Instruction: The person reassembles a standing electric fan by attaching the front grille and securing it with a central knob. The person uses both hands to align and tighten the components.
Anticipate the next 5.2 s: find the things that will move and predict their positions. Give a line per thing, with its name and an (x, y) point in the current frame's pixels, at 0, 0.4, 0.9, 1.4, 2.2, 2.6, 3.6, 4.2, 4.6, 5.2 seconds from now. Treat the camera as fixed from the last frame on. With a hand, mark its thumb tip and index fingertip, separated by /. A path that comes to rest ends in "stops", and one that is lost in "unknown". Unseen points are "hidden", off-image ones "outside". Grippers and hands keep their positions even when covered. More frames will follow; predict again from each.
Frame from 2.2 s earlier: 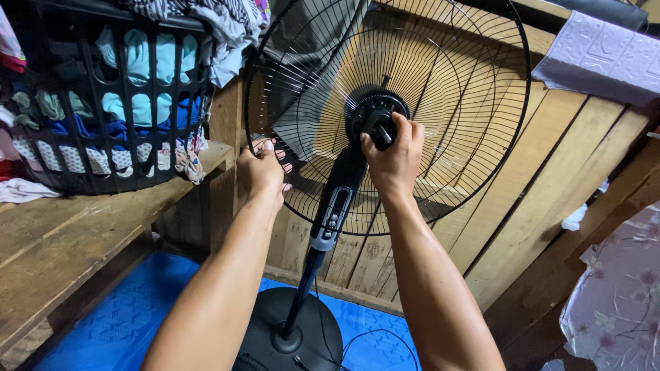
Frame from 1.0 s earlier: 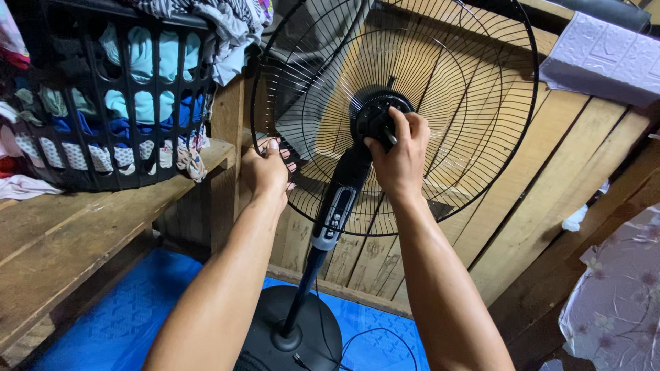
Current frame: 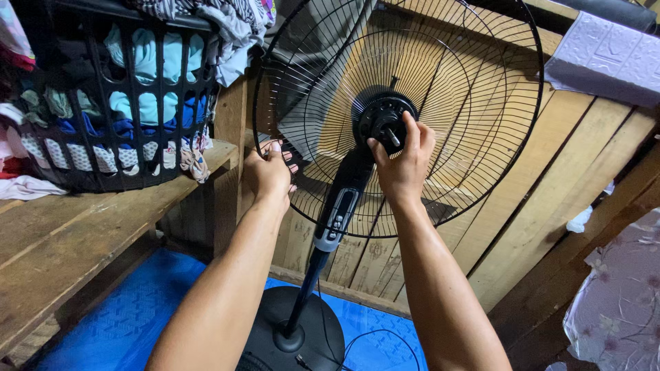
black plastic locking nut: (388, 128) (388, 127) (386, 126) (382, 124) (384, 123) (387, 124) (393, 133) (407, 143) stops
left hand: (276, 142)/(281, 145) (275, 142)/(281, 145) (274, 141)/(280, 143) (272, 141)/(279, 144) (273, 142)/(279, 145) (276, 143)/(282, 144) (277, 149)/(283, 150) (295, 159)/(267, 143) (300, 198)/(247, 172) (262, 264)/(206, 232)
right hand: (370, 143)/(406, 113) (373, 142)/(403, 113) (368, 139)/(402, 114) (364, 133)/(401, 116) (364, 129)/(402, 116) (367, 129)/(404, 114) (371, 130)/(410, 121) (355, 156)/(419, 136) (338, 197)/(388, 169) (277, 268)/(310, 232)

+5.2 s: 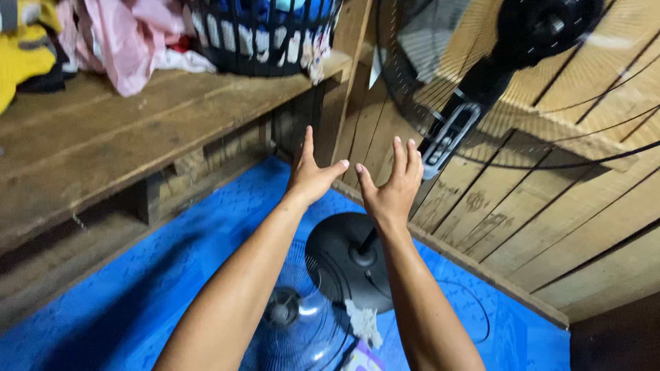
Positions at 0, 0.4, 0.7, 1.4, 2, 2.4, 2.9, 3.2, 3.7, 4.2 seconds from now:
clear plastic fan blade: (283, 307) (283, 307) (283, 307) (283, 307) (283, 307) (287, 297) (284, 299) (286, 298) (291, 285) (277, 273)
left hand: (346, 164)/(305, 125) (325, 207)/(290, 171) (313, 235)/(285, 200) (304, 260)/(285, 227) (299, 289)/(297, 273) (288, 300)/(290, 288) (285, 315)/(281, 299) (286, 336)/(285, 305) (281, 298)/(291, 279) (270, 268)/(292, 250)
right hand: (359, 168)/(398, 138) (331, 210)/(361, 184) (315, 237)/(336, 214) (310, 265)/(324, 243) (311, 291)/(314, 277) (297, 312)/(301, 296) (296, 313)/(302, 298) (311, 309)/(318, 298) (321, 307)/(330, 300) (328, 264)/(339, 245)

